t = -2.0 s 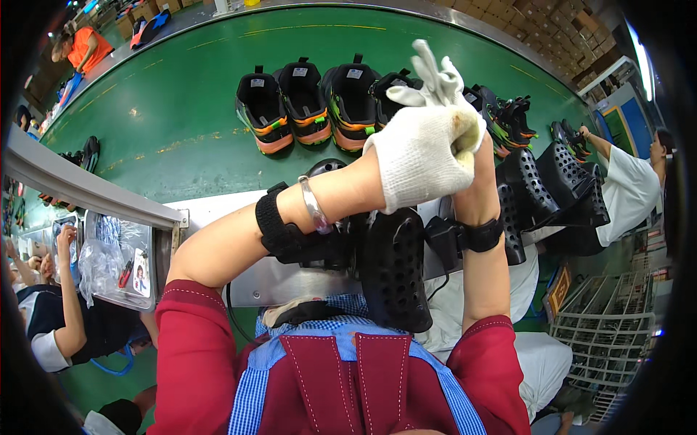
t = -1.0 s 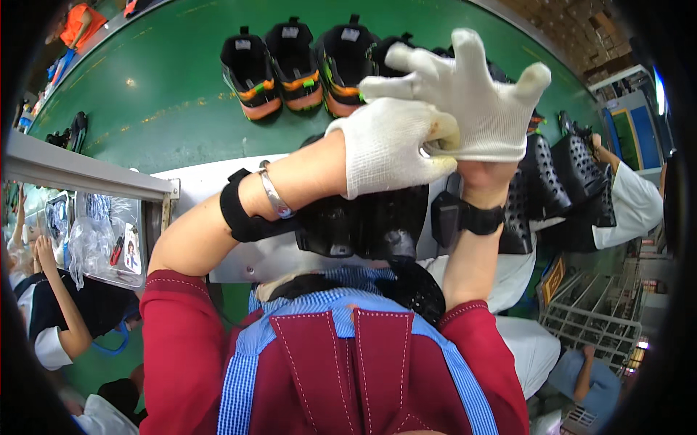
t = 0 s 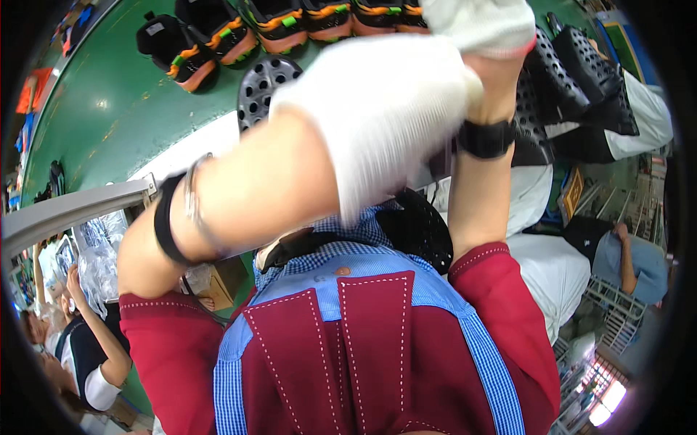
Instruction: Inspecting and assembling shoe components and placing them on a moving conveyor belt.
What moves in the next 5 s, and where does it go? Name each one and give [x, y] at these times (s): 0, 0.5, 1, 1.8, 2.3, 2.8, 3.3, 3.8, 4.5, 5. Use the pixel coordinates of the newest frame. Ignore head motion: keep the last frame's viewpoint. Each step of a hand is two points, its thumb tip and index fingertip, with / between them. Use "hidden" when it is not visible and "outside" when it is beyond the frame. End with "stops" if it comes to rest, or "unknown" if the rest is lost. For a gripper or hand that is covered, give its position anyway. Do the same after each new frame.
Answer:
black sneaker with orange heel: [175, 52] [175, 52] [175, 52] [175, 52] [175, 52] [175, 52] [141, 59] [211, 26] [211, 29] [208, 36]
black sneaker with orange heel: [218, 28] [218, 28] [218, 28] [218, 28] [218, 28] [218, 28] [184, 38] [275, 1] [272, 6] [270, 10]
stack of black perforated shoe inserts: [419, 231] [437, 264] [483, 267] [429, 164] [395, 132] [356, 126] [378, 94] stops
stack of black perforated shoe inserts: [267, 96] [267, 96] [267, 96] [267, 141] [295, 166] [278, 175] [273, 157] stops
black perforated shoe insert: hidden hidden hidden hidden hidden hidden hidden hidden [288, 156] [296, 139]
left hand: [447, 132]/[440, 121] [412, 245]/[427, 229] [471, 241]/[471, 226] [264, 100]/[273, 45] [309, 130]/[313, 77] [310, 145]/[300, 78] [198, 70]/[189, 64] [295, 31]/[278, 31] [281, 24]/[268, 22] [277, 26]/[265, 23]
right hand: outside [597, 24]/[604, 38] [650, 150]/[641, 90] [487, 3]/[445, 7] [403, 15]/outside [387, 65]/[381, 47] [457, 51]/[437, 31] [449, 90]/[435, 78] [320, 249]/[326, 207] [335, 225]/[343, 194]

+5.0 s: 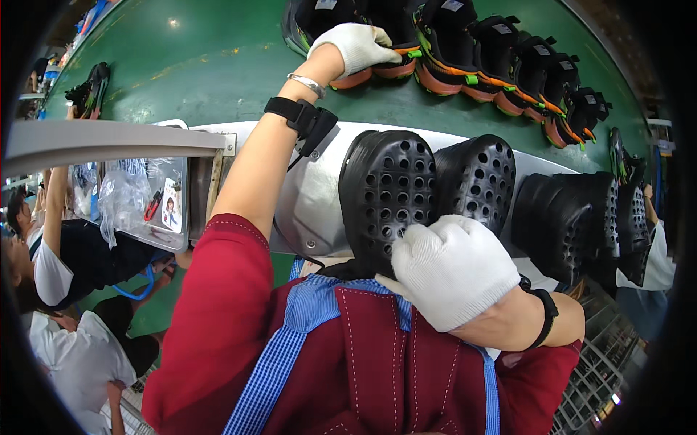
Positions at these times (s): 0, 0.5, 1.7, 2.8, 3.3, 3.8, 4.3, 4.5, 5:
black sneaker with orange heel: [321, 27] [315, 36] [315, 36] [315, 36] [305, 36] [300, 39] [285, 43] [283, 40] [254, 52]
black sneaker with orange heel: [392, 33] outside outside outside outside outside outside outside [318, 9]
black sneaker with orange heel: [444, 46] [444, 46] [444, 46] [444, 46] [444, 46] [444, 46] [444, 46] [444, 46] [369, 33]
black sneaker with orange heel: [491, 58] [491, 58] [491, 58] [491, 58] [491, 58] [491, 58] [491, 58] [491, 58] [422, 32]
black perforated shoe insert: [399, 196] [458, 147] outside [293, 61] [309, 37] hidden hidden hidden hidden
left hand: [399, 58]/[385, 46] [375, 16]/[384, 9] [481, 15]/outside [257, 29]/[280, 23] [305, 58]/[302, 55] [332, 77]/[320, 76] [330, 82]/[316, 83] [323, 78]/[311, 80] [351, 49]/[333, 42]
right hand: [402, 279]/[418, 258] [471, 277]/[522, 223] outside [304, 86]/[350, 87] [320, 37]/[365, 44] [291, 40]/[307, 40] [287, 34]/[288, 37] [277, 33]/[281, 36] [396, 68]/[412, 65]

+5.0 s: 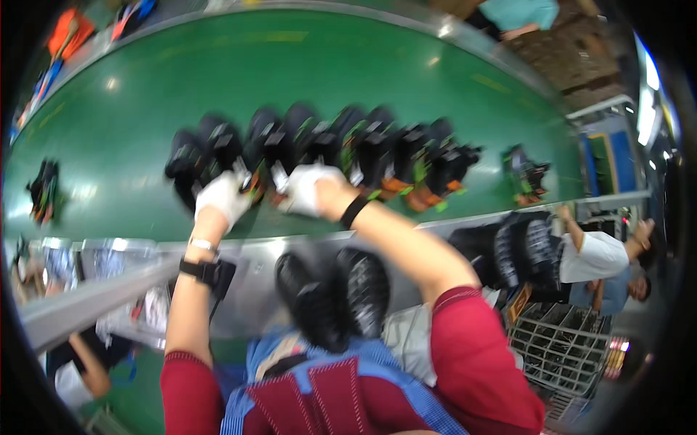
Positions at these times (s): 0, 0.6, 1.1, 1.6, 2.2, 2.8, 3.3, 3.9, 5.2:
black sneaker with orange heel: [227, 152] [268, 164] [266, 164] [271, 171] [244, 165] [241, 165] [244, 156] [234, 156] [213, 177]
black sneaker with orange heel: [270, 147] [327, 141] [307, 146] stops
black sneaker with orange heel: [310, 139] [362, 132] [349, 149] stops
black perforated shoe insert: hidden hidden [370, 294] [379, 298] [297, 212] [283, 204] hidden hidden hidden
left hand: [252, 193]/[240, 184] [298, 204]/[284, 198] [285, 217]/[283, 185] [292, 227]/[288, 190] [300, 211]/[307, 190] [277, 218]/[272, 204] [275, 207]/[270, 202] [277, 212]/[272, 209] [291, 245]/[281, 221]
right hand: [284, 204]/[297, 192] [340, 177]/[352, 167] [372, 335]/[377, 296] [383, 337]/[387, 295] [331, 261]/[330, 220] [291, 210]/[316, 212] [252, 178]/[267, 174] [246, 167]/[242, 165] [344, 313]/[339, 304]

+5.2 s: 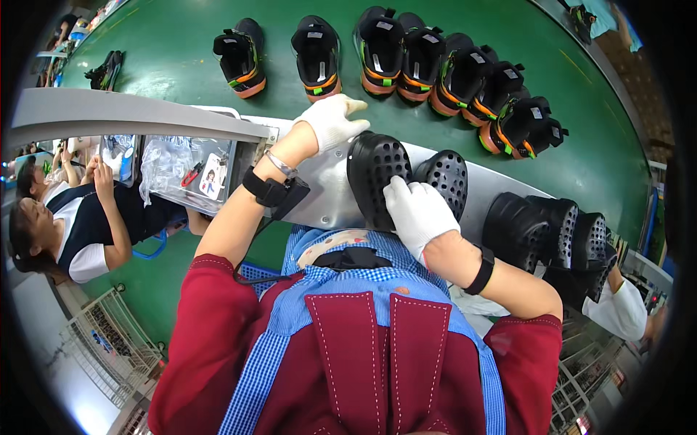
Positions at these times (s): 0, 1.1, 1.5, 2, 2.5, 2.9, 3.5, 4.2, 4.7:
black sneaker with orange heel: [378, 50] [378, 50] [367, 36] [356, 42] [357, 38] [353, 43] [352, 40] [340, 41] [340, 41]
black perforated shoe insert: [388, 177] [363, 67] [385, 60] hidden hidden hidden hidden hidden hidden
black perforated shoe insert: hidden hidden hidden hidden hidden [461, 197] [462, 192] [411, 71] [380, 84]
left hand: [366, 125]/[361, 105] [350, 44]/[363, 53] [381, 85]/[378, 76] [376, 105]/[374, 101] [381, 96]/[374, 93] [365, 97]/[347, 94] [356, 82]/[358, 54] [401, 77]/[405, 61] [383, 90]/[390, 85]
right hand: [397, 210]/[395, 198] [371, 85]/[389, 91] [394, 56]/[412, 62] [372, 73]/[374, 74] [363, 54]/[368, 55] [461, 234]/[472, 199] [446, 239]/[461, 197] [436, 119]/[449, 95] [402, 116]/[424, 113]

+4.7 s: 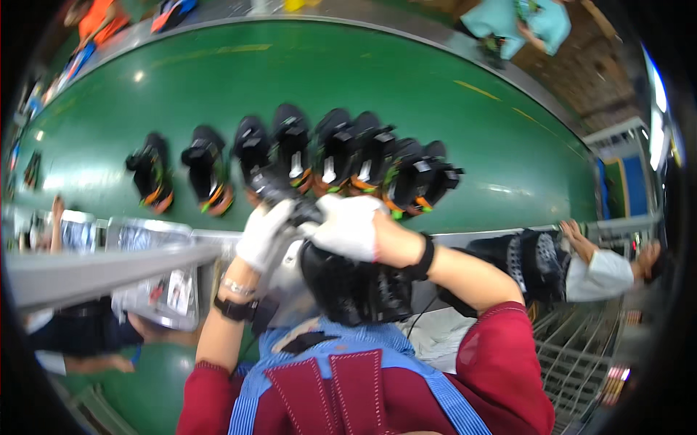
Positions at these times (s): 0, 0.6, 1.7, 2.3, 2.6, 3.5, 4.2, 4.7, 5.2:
black sneaker with orange heel: [293, 145] [290, 135] [280, 140] [281, 167] stops
black sneaker with orange heel: [333, 150] [333, 150] [333, 150] [321, 145] [348, 161] [361, 184] [361, 184] [350, 167] [342, 165]
black sneaker with orange heel: [368, 152] [368, 152] [368, 152] [361, 148] [393, 157] [399, 168] stops
black sneaker with orange heel: [405, 177] [405, 177] [405, 177] [399, 166] [422, 176] [431, 187] stops
black sneaker with orange heel: [436, 174] [436, 174] [436, 174] [432, 169] [455, 176] [456, 187] stops
black perforated shoe insert: [285, 198] [313, 178] hidden hidden hidden hidden hidden hidden hidden
black perforated shoe insert: hidden hidden hidden hidden hidden [368, 280] [371, 210] [370, 191] hidden
left hand: [288, 204]/[296, 194] [284, 189]/[281, 181] [299, 204]/[296, 204] [326, 187]/[321, 168] [369, 209]/[359, 205] [345, 215]/[336, 201] [360, 177]/[353, 174] [368, 220]/[365, 211] [364, 223]/[358, 217]
right hand: [306, 229]/[329, 216] [321, 184]/[343, 188] [288, 166]/[287, 163] [348, 194]/[364, 197] [392, 195]/[403, 192] [380, 316]/[388, 290] [377, 226]/[395, 226] [373, 184]/[386, 187] [353, 191]/[360, 188]

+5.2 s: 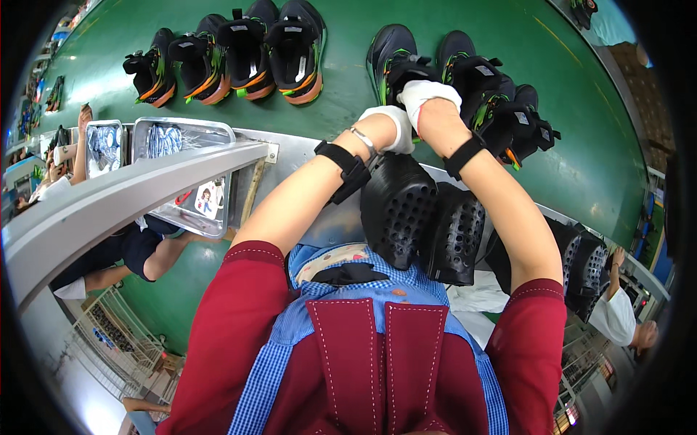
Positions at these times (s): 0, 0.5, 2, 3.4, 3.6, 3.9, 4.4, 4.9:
black sneaker with orange heel: [395, 67] [397, 63] [381, 75] stops
black sneaker with orange heel: [466, 67] [466, 67] [466, 67] [466, 67] [466, 67] [466, 67] [443, 68] [439, 62]
black perforated shoe insert: hidden hidden [468, 238] [505, 250] [493, 203] [460, 128] [452, 110] hidden
left hand: [410, 143]/[405, 134] [411, 140]/[405, 132] [431, 157]/[430, 133] [487, 184]/[486, 152] [499, 202]/[507, 192] [455, 130]/[463, 123] [430, 125]/[425, 110] [435, 126]/[427, 114]
right hand: [404, 101]/[414, 100] [414, 93]/[416, 93] [453, 284]/[464, 256] [484, 294]/[511, 262] [484, 264]/[504, 228] [468, 179]/[480, 169] [468, 139]/[467, 137] [433, 85]/[433, 86]

